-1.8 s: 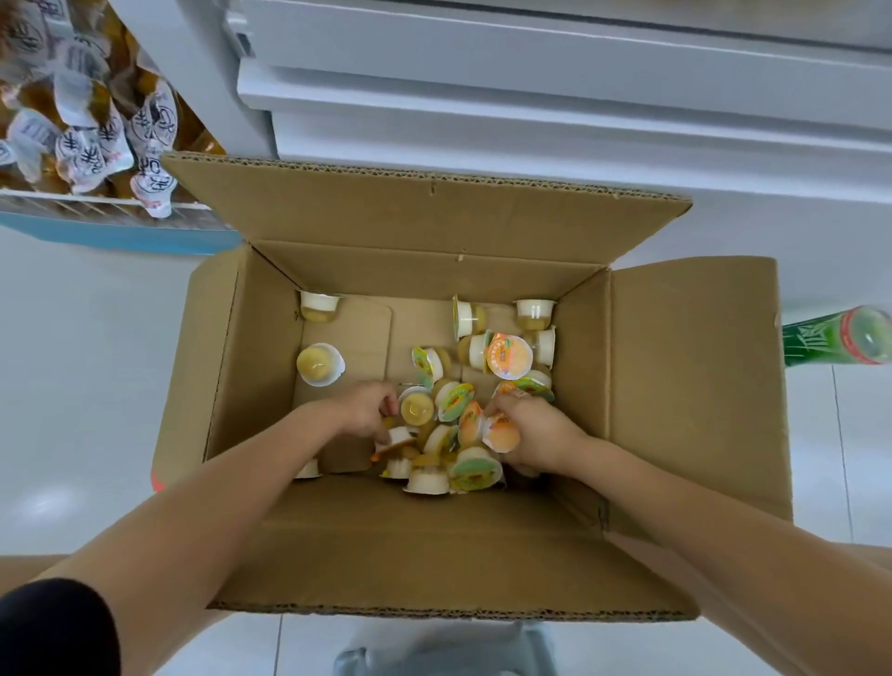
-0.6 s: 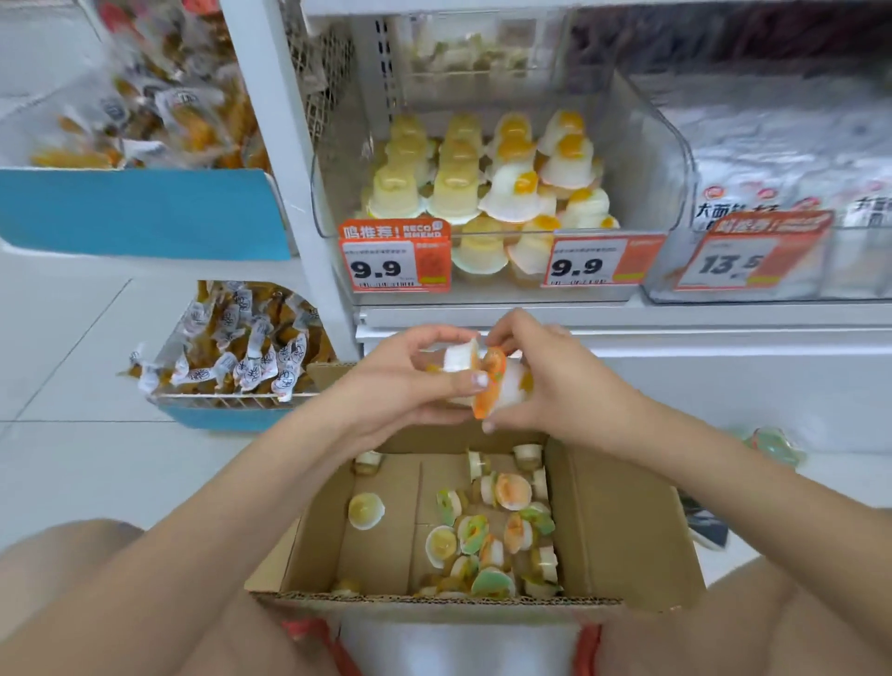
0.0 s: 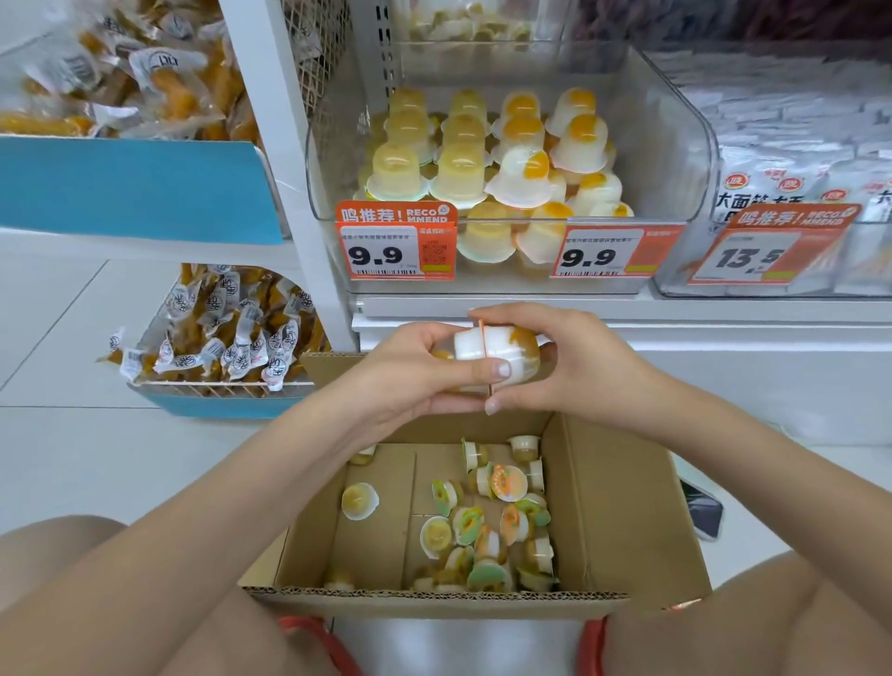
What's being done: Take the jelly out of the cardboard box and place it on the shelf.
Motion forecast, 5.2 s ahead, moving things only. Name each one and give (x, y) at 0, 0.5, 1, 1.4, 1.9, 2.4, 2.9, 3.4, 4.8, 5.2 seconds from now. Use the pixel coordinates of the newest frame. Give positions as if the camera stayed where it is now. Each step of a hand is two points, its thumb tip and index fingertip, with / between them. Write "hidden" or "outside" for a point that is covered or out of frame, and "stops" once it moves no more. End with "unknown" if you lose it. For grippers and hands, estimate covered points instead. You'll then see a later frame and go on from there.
orange and white jelly cup: (467, 348) (482, 287) hidden hidden hidden hidden hidden hidden hidden hidden
orange and white jelly cup: (511, 354) (531, 267) (609, 146) (584, 173) stops
yellow jelly cup with green lid: (358, 500) (358, 500) (358, 500) (358, 500) (358, 500) (358, 500) (364, 496) (377, 501) (456, 370) (439, 376)
yellow jelly cup with green lid: (478, 481) (478, 481) (478, 481) (478, 481) (478, 481) (478, 481) (478, 481) (475, 481) (502, 376) (493, 353)
left hand: (510, 375)/(509, 348) (488, 287)/(508, 285) (452, 289)/(431, 254) (460, 292)/(439, 254) (464, 314)/(444, 263) (405, 501)/(395, 457) (341, 517)/(361, 480) (374, 519)/(383, 490) (506, 401)/(483, 360) (471, 344)/(483, 345)
right hand: (476, 410)/(461, 312) (494, 319)/(488, 246) (585, 189)/(593, 132) (568, 220)/(560, 162) (602, 203)/(588, 136) (514, 467)/(487, 441) (479, 490)/(484, 460) (472, 499)/(479, 465) (446, 437)/(457, 328) (446, 412)/(443, 316)

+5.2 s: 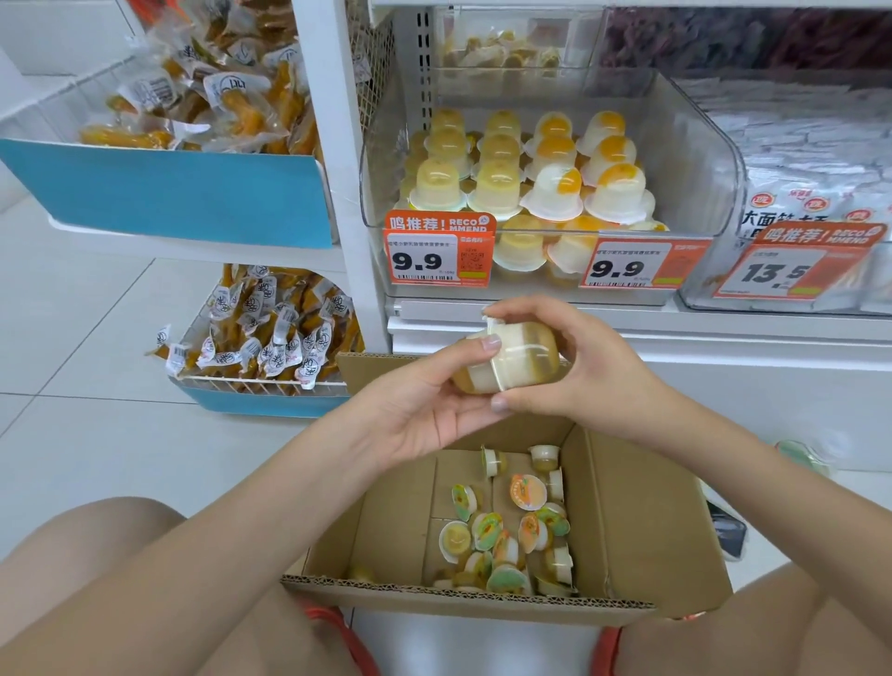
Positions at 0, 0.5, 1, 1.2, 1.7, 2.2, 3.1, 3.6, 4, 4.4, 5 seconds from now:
yellow jelly cup with green lid: (478, 371) (485, 116) hidden hidden hidden hidden hidden hidden hidden hidden hidden
yellow jelly cup with green lid: (527, 354) (541, 107) (514, 107) (504, 107) (479, 108) stops
yellow jelly cup with green lid: (456, 539) (456, 539) (456, 539) (456, 539) (456, 539) (456, 539) (451, 528) (458, 394) (475, 357) (472, 353) (493, 176)
yellow jelly cup with green lid: (486, 530) (486, 530) (486, 530) (486, 530) (486, 530) (486, 530) (484, 521) (504, 402) (522, 338) (520, 331) (548, 163)
left hand: (512, 341)/(519, 345) (449, 289)/(440, 257) unknown
right hand: (485, 403)/(484, 316) (489, 128)/(526, 89) unknown

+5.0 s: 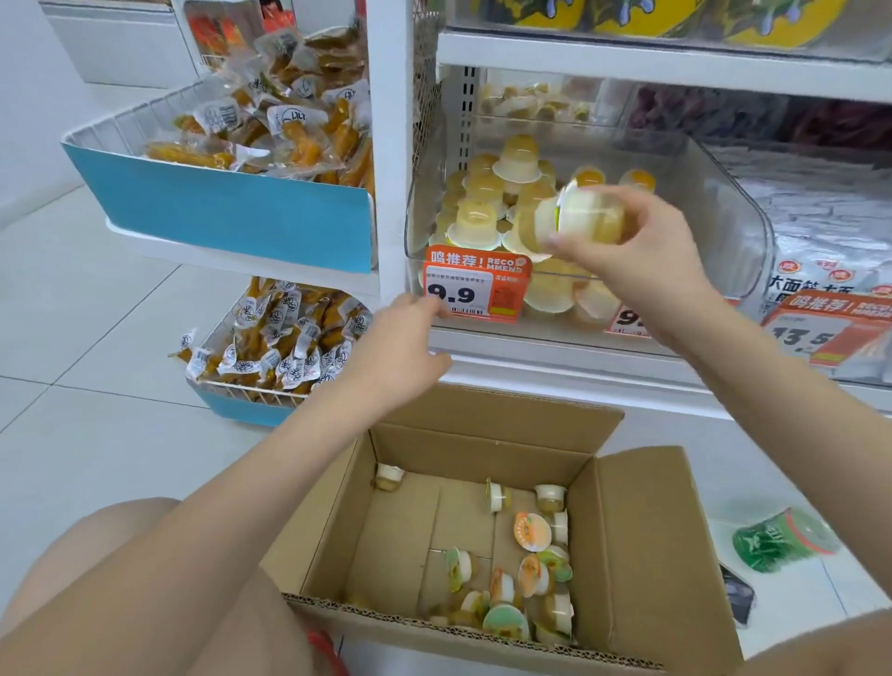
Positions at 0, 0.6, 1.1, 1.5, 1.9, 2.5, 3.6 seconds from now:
yellow jelly cup with green lid: (590, 216) (507, 168) (511, 180) stops
yellow jelly cup with green lid: (459, 567) (459, 567) (459, 567) (459, 567) (459, 567) (472, 549) (531, 421)
yellow jelly cup with green lid: (506, 623) (506, 623) (506, 623) (506, 623) (506, 623) (507, 615) (579, 413)
left hand: (450, 348)/(452, 307) (438, 333)/(443, 294) (433, 356)/(446, 319) (421, 527)/(442, 498) (403, 574)/(422, 539) (469, 577)/(477, 533) (536, 457)/(540, 411)
right hand: (537, 232)/(567, 190) (483, 197)/(532, 149) (517, 195)/(539, 148) (535, 510)/(517, 475) (536, 576)/(520, 544) (492, 610)/(483, 588) (577, 383)/(547, 393)

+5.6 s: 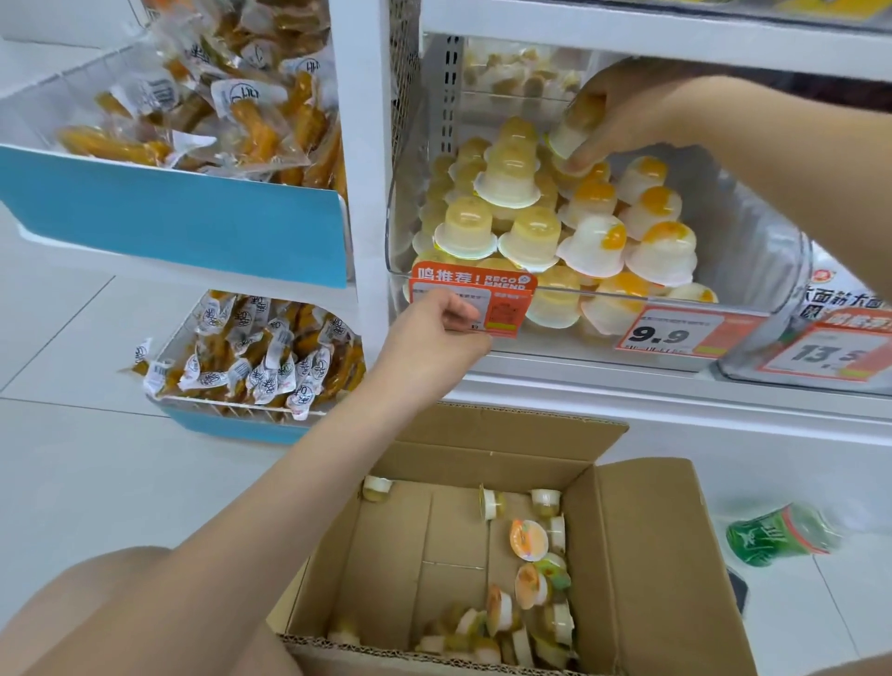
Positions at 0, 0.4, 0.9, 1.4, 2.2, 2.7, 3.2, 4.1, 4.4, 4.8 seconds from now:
yellow jelly cup with green lid: (343, 633) (343, 633) (343, 633) (343, 633) (353, 642) (472, 506) (523, 434) (540, 446) (618, 249) hidden
yellow jelly cup with green lid: (467, 622) (467, 622) (467, 622) (467, 622) (472, 602) (519, 513) (575, 422) (594, 419) (683, 237) (586, 159)

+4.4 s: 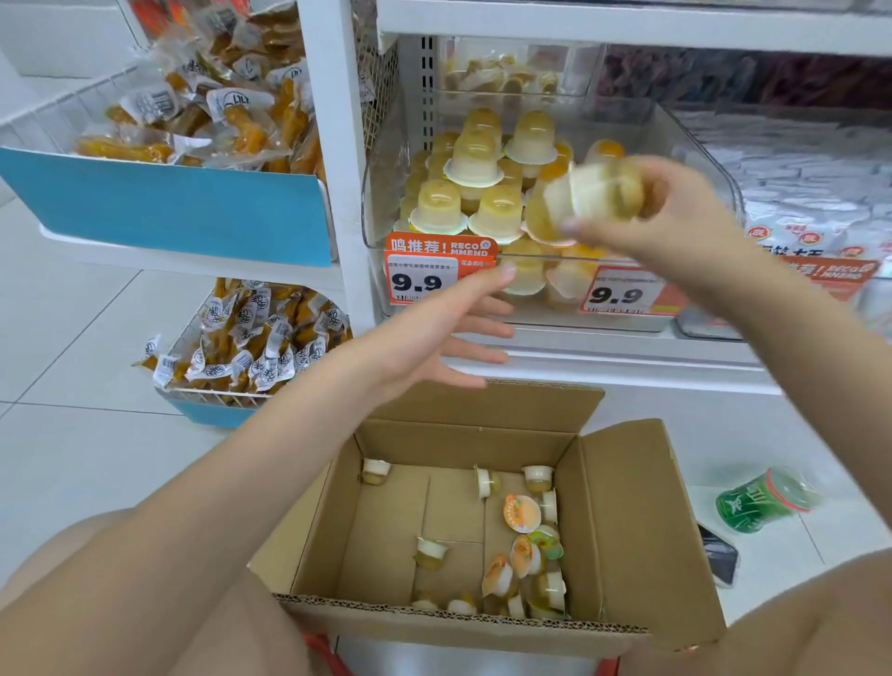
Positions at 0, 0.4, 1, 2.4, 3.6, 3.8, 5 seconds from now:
yellow jelly cup with green lid: (606, 191) (538, 139) (533, 161) hidden (536, 164) stops
orange and white jelly cup: (498, 577) (498, 577) (498, 577) (500, 568) (499, 376) (498, 359) (618, 145)
orange and white jelly cup: (521, 513) (521, 513) (521, 513) (513, 500) (552, 358) (532, 344) (671, 123)
left hand: (514, 276)/(517, 312) (469, 319)/(464, 300) (462, 359)/(465, 333) (494, 598)/(501, 551) (526, 423)/(506, 339) (543, 402)/(529, 338) (471, 333)/(461, 319)
right hand: (554, 225)/(574, 184) (515, 176)/(555, 124) (521, 193)/(549, 131) (510, 518)/(514, 488) (542, 392)/(524, 330) (531, 380)/(505, 319) (617, 138)/(657, 122)

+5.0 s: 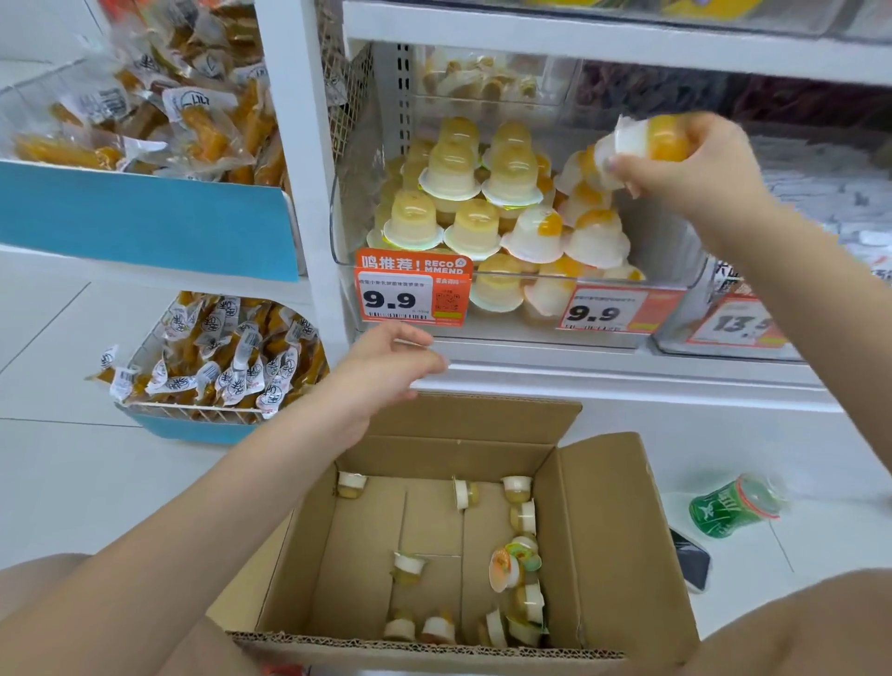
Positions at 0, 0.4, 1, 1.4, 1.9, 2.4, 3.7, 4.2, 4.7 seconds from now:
orange and white jelly cup: (649, 142) (579, 124) (570, 155) stops
orange and white jelly cup: (438, 629) (438, 629) (438, 629) (438, 629) (438, 629) (438, 629) (462, 631) (477, 475) (475, 447)
orange and white jelly cup: (503, 569) (503, 569) (503, 569) (503, 569) (503, 569) (482, 561) (494, 559) (515, 507) (521, 448)
left hand: (447, 354)/(436, 338) (431, 333)/(421, 305) (438, 352)/(425, 320) (464, 473)/(464, 447) (411, 575)/(405, 535) (414, 627)/(412, 601) (468, 652)/(456, 627) (515, 482)/(496, 480) (529, 415)/(526, 428)
right hand: (595, 157)/(635, 139) (550, 163)/(582, 108) (570, 181)/(577, 117) (505, 437)/(483, 387) (512, 578)/(487, 540) (486, 580)/(474, 543) (489, 589)/(489, 544) (497, 536)/(507, 471) (478, 503)/(485, 403)

